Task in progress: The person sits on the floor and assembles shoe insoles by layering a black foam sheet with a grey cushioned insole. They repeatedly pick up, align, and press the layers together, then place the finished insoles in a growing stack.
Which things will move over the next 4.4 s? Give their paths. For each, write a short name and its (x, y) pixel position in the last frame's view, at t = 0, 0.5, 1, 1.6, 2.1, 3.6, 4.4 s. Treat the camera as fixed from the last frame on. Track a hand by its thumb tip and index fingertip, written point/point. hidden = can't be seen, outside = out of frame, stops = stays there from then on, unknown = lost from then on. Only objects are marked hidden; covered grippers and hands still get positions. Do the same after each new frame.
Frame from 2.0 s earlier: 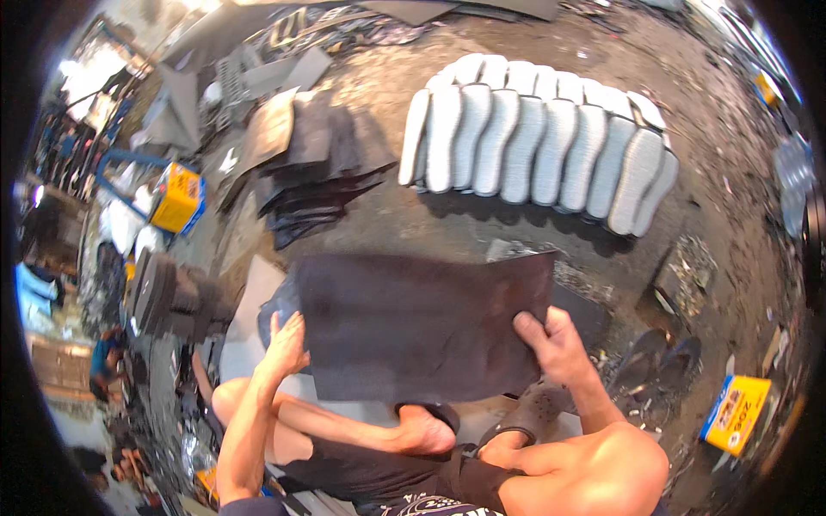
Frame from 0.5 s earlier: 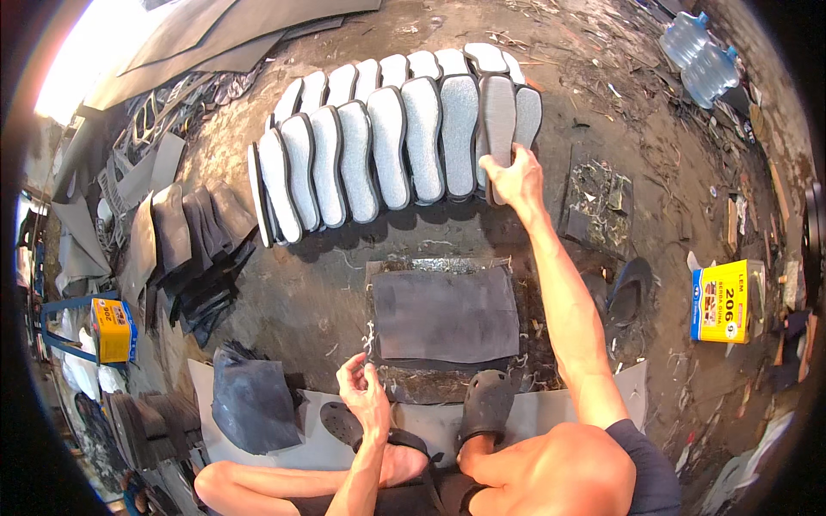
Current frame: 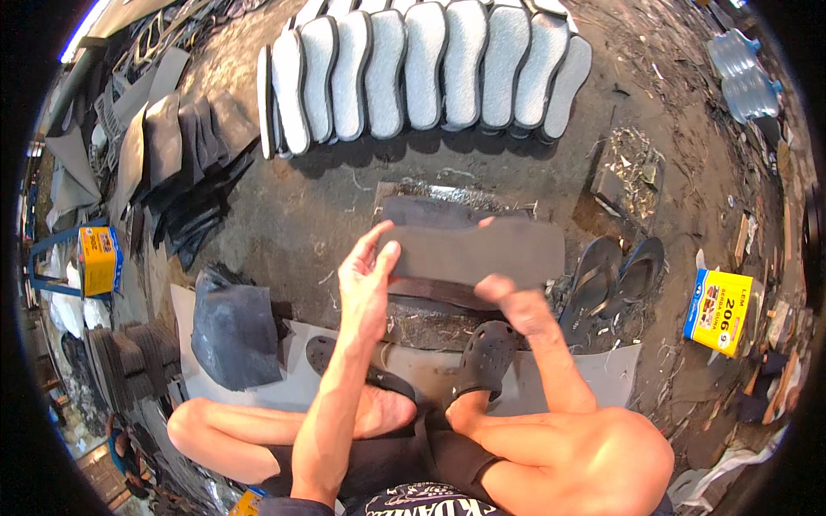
black foam sheet: (432, 215) (432, 215) (445, 257) (455, 239) (459, 222) stops
grey cushioned insole: (472, 253) (457, 279) (540, 220) (548, 196) (478, 248) (447, 279) (457, 286)
left hand: (393, 244)/(389, 221) (394, 273)/(381, 266) (404, 295)/(398, 265) (402, 240)/(400, 246) (390, 248)/(396, 233) (401, 275)/(382, 263) (395, 283)/(384, 283)
right hand: (489, 276)/(492, 229) (529, 282)/(538, 259) (593, 267)/(594, 249) (604, 260)/(601, 240) (559, 264)/(562, 246) (468, 248)/(485, 205) outside

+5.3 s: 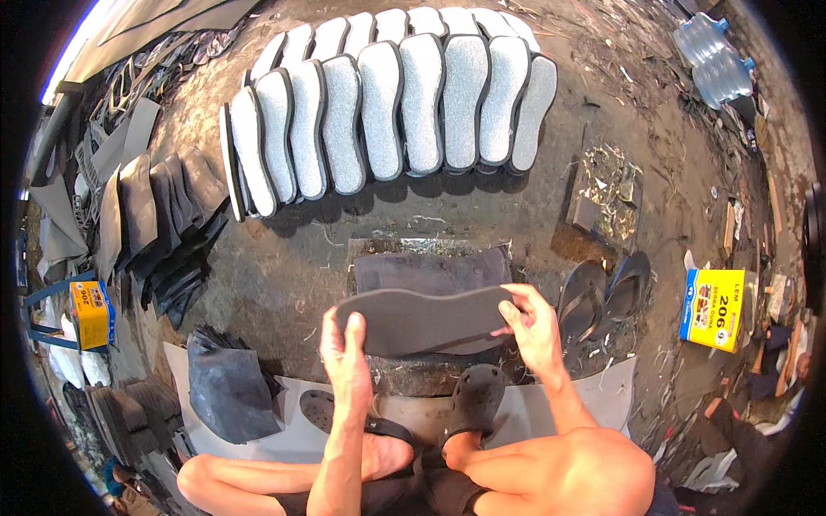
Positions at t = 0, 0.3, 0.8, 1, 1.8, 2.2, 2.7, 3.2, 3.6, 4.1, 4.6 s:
black foam sheet: (432, 273) (432, 273) (432, 273) (432, 273) (432, 273) (431, 303) (424, 343) (99, 229) (109, 217) stops
grey cushioned insole: (465, 347) (465, 347) (465, 347) (465, 347) (465, 347) (434, 331) (431, 368) hidden hidden hidden hidden
grey cushioned insole: (429, 320) (483, 329) (425, 291) (429, 282) (432, 279) (429, 280) (422, 332) hidden hidden hidden hidden
black foam sheet: (232, 391) (232, 391) (232, 391) (232, 391) (232, 391) (232, 391) (232, 391) (232, 391) (242, 389) (253, 410) (259, 403)
left hand: (356, 318)/(349, 300) (381, 305)/(373, 273) (366, 302)/(345, 290) (364, 297)/(347, 281) (367, 301)/(351, 283) (368, 295)/(353, 288) (352, 360)/(340, 347) (96, 300)/(84, 292) (221, 367)/(205, 365) (241, 380)/(230, 382) (238, 385)/(245, 386)
right hand: (505, 302)/(503, 285) (561, 307)/(556, 289) (499, 281)/(506, 266) (504, 280)/(511, 264) (496, 283)/(508, 265) (491, 278)/(511, 265) (526, 290)/(523, 276) (462, 306)/(457, 294) (414, 348)/(411, 343) (302, 385)/(256, 371) (265, 367)/(231, 368)

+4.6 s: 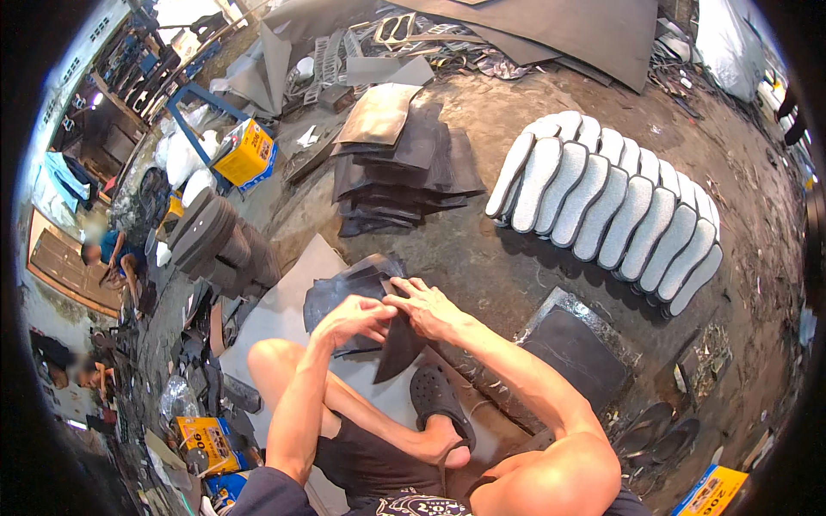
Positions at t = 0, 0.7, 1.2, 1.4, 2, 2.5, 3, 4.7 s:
black foam sheet: (400, 338) (580, 357) (606, 374) (607, 374) (572, 362) stops
grey cushioned insole: hidden hidden hidden hidden (560, 130) (560, 130) (555, 128) (564, 405)
left hand: (394, 313)/(392, 318) (499, 326)/(491, 280) (553, 452)/(588, 393) (557, 431)/(598, 395) (539, 354)/(524, 342) (523, 334)/(514, 332) (567, 137)/(536, 121) (521, 397)/(536, 366)
right hand: (418, 319)/(389, 297) (604, 346)/(613, 345) (623, 365)/(633, 363) (629, 369)/(637, 368) (597, 365)/(609, 345) (617, 365)/(628, 351) (596, 385)/(599, 378) (602, 432)/(606, 418)

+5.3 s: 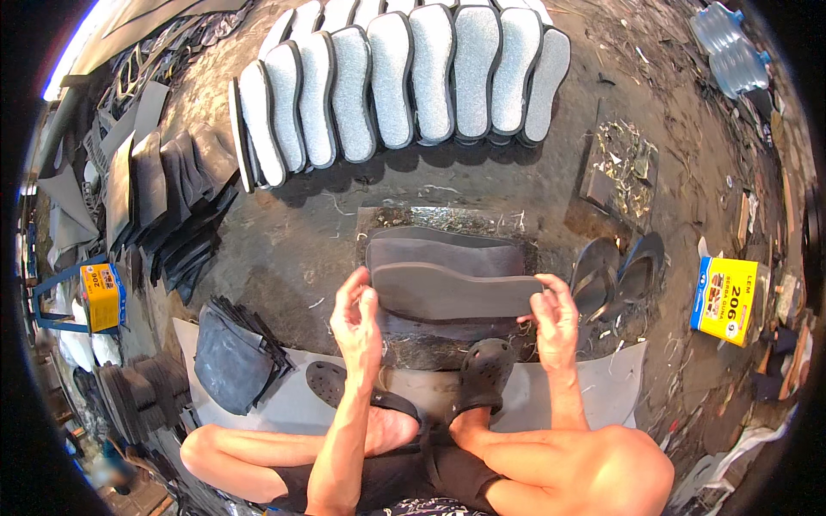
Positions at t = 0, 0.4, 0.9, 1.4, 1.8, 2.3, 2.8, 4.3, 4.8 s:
black foam sheet: (449, 255) (454, 291) (451, 311) (445, 317) (426, 316) stops
grey cushioned insole: (456, 292) (473, 375) (463, 381) (474, 398) (453, 326) (445, 285) (441, 284) (446, 250) (446, 250)
grey cushioned insole: (240, 135) (240, 135) (240, 135) (240, 135) (240, 135) (240, 135) (240, 135) (229, 132) (438, 267)
left hand: (377, 291)/(366, 270) (443, 282)/(452, 257) (440, 318)/(447, 316) (434, 339)/(445, 327) (367, 287)/(371, 262) (379, 290)/(366, 280) (376, 292)/(363, 281) (236, 163)/(241, 171) (359, 258)/(381, 258)
right hand: (536, 296)/(538, 276) (540, 332)/(534, 317) (530, 340)/(525, 327) (529, 355)/(521, 346) (536, 311)/(533, 292) (514, 287)/(519, 266) (510, 283)/(515, 264) (445, 243)/(450, 206) (520, 225)/(517, 187)

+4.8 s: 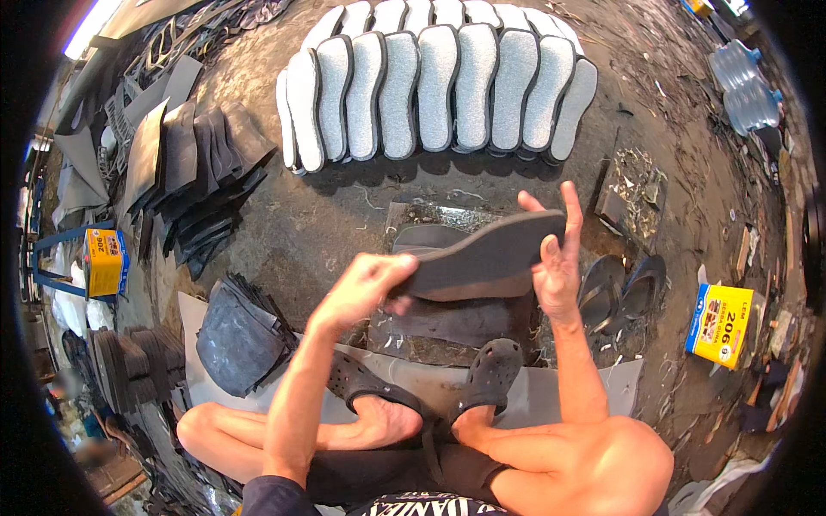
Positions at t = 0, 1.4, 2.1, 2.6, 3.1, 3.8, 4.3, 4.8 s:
black foam sheet: (462, 316) (462, 316) (462, 316) (472, 281) (309, 225) (153, 148) stops
grey cushioned insole: (471, 289) (471, 289) (471, 289) (472, 254) (260, 226) hidden hidden hidden
grey cushioned insole: (480, 255) (467, 300) (469, 301) (472, 302) (243, 288) hidden hidden hidden
left hand: (393, 246)/(410, 250) (404, 293)/(394, 281) (407, 295)/(396, 284) (414, 299)/(400, 294) (249, 306)/(237, 295) (237, 326)/(219, 302) (238, 331)/(221, 314) (247, 351)/(240, 345)
right hand: (546, 230)/(545, 197) (529, 305)/(541, 283) (525, 306)/(539, 287) (533, 305)/(552, 289) (502, 281)/(504, 279) (458, 312)/(458, 308) (427, 323)/(426, 315) (359, 363)/(351, 349)

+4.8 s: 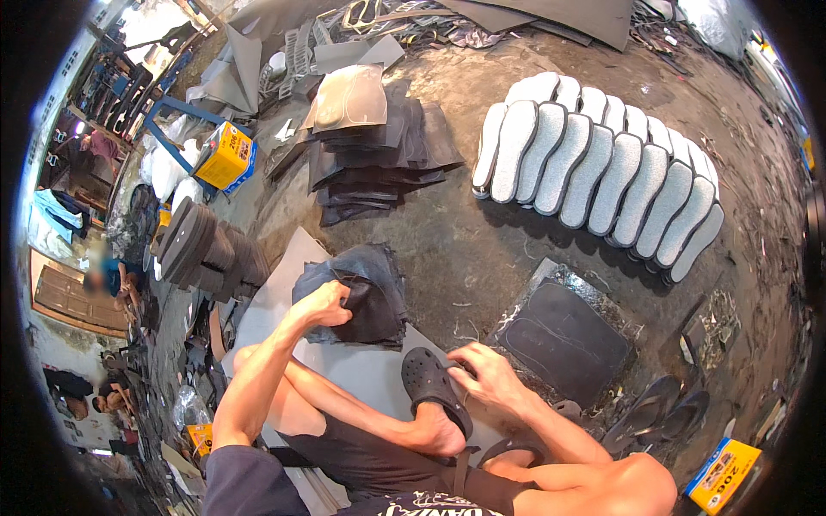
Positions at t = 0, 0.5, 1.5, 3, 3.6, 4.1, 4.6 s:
black foam sheet: (355, 294) (352, 295) (570, 336) stops
grey cushioned insole: (514, 151) (514, 151) (514, 151) (512, 112) (571, 214) (608, 350) (630, 333)
left hand: (345, 312)/(339, 304) (357, 320)/(354, 298) (437, 246)/(419, 220) (464, 122)/(460, 141) (491, 188)/(502, 210) (527, 355)/(539, 328) (523, 333)/(526, 326)
right hand: (454, 371)/(451, 357) (372, 300)/(348, 278) (618, 321)/(611, 313) (515, 214)/(522, 184) (620, 235)/(624, 209) (663, 373)/(665, 360) (672, 382)/(675, 363)

